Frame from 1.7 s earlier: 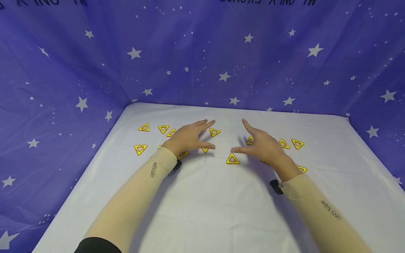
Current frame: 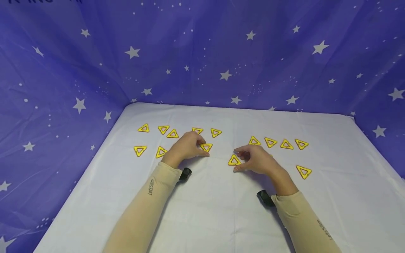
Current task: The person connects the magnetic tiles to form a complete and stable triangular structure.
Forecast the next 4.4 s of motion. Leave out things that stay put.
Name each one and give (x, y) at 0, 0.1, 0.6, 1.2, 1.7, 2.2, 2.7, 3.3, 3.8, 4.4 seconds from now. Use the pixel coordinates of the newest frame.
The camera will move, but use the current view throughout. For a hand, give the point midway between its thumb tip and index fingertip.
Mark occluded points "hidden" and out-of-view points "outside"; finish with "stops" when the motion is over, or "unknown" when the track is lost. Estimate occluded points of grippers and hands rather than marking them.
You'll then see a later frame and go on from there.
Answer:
yellow and red triangular magnetic tile: (206, 147) (207, 147) (211, 150) (218, 161) (219, 161) (219, 161) (220, 160) stops
left hand: (206, 150) (207, 150) (210, 152) (216, 162) (217, 162) (216, 161) (217, 161) stops

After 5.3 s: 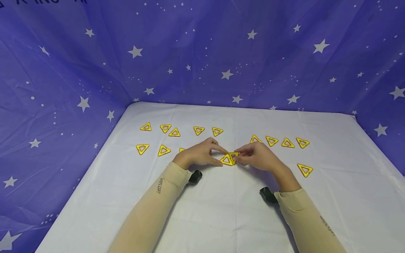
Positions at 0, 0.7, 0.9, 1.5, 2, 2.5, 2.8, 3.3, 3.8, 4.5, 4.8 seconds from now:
yellow and red triangular magnetic tile: (182, 150) (182, 150) (182, 150) (182, 150) (182, 150) (185, 153) (185, 153) (195, 149) (207, 149) (223, 152) (225, 153)
left hand: (225, 160) (224, 159) (224, 159) (208, 152) (187, 154) (186, 157) (186, 157) (196, 152) (207, 151) (222, 154) (224, 155)

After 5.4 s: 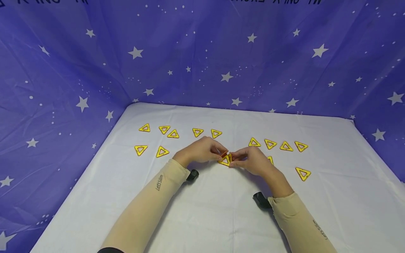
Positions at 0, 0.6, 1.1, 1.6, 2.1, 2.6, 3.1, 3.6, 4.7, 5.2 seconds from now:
yellow and red triangular magnetic tile: (224, 155) (224, 157) (224, 156) (225, 157) (225, 157) (224, 157) (219, 150) (217, 149) (221, 154) (222, 155)

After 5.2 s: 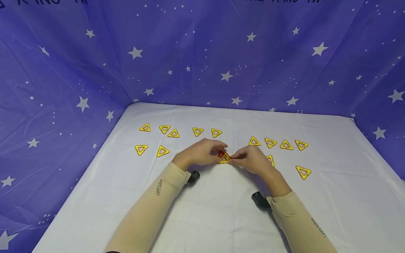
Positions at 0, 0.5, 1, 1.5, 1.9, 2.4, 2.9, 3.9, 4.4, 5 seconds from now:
yellow and red triangular magnetic tile: (221, 154) (221, 156) (222, 156) (222, 159) stops
yellow and red triangular magnetic tile: (270, 159) (270, 159) (270, 159) (270, 159) (270, 159) (270, 159) (270, 159) (270, 159) (267, 160) (261, 158)
right hand: (229, 163) (228, 164) (228, 163) (229, 160) (229, 160) (236, 157) (263, 155) (270, 165) (271, 164) (263, 156)

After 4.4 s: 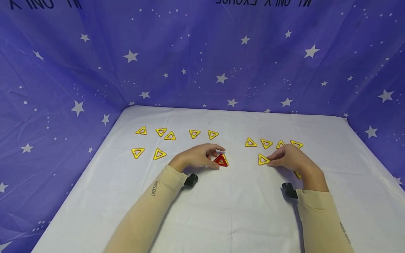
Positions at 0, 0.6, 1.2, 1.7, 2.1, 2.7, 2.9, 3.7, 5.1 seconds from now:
yellow and red triangular magnetic tile: (223, 162) (223, 162) (225, 164) (226, 165) (227, 165) (226, 162) (226, 160) (229, 159) (241, 152)
yellow and red triangular magnetic tile: (224, 159) (224, 159) (226, 161) (228, 161) (227, 160) (226, 158) (226, 157) (229, 156) (242, 149)
yellow and red triangular magnetic tile: (220, 161) (221, 161) (222, 163) (224, 163) (225, 163) (224, 160) (224, 158) (227, 157) (239, 151)
yellow and red triangular magnetic tile: (263, 160) (257, 158) (239, 162) (231, 162) (230, 162) (229, 160) (228, 158) (232, 157) (244, 150)
yellow and red triangular magnetic tile: (159, 154) (159, 154) (159, 154) (159, 154) (159, 154) (159, 154) (159, 154) hidden (175, 151)
left hand: (221, 160) (221, 160) (223, 162) (224, 163) (225, 163) (224, 160) (223, 160) (180, 150) (171, 152)
right hand: (267, 164) (259, 157) (240, 161) (232, 161) (230, 163) (229, 160) (228, 160) (228, 158) (240, 151)

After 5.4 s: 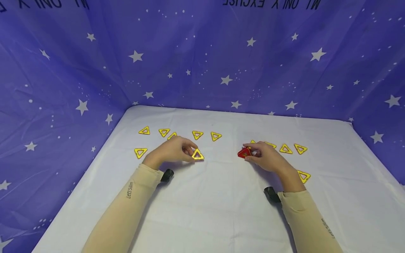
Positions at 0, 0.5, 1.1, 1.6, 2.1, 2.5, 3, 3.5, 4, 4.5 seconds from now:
yellow and red triangular magnetic tile: (197, 155) (221, 166) (221, 167) (222, 167) (221, 167) (221, 167) (221, 167) (221, 167) (223, 167) (224, 168)
yellow and red triangular magnetic tile: (285, 149) (285, 149) (285, 149) (285, 149) (285, 149) (286, 148) (285, 145) (273, 145) (245, 158) (235, 167)
left hand: (195, 156) (219, 167) (218, 168) (218, 168) (219, 168) (219, 168) (219, 168) (220, 167) (222, 167) (223, 168)
right hand: (243, 153) (244, 153) (250, 150) (287, 146) (291, 153) (291, 154) (290, 146) (278, 142) (248, 158) (236, 166)

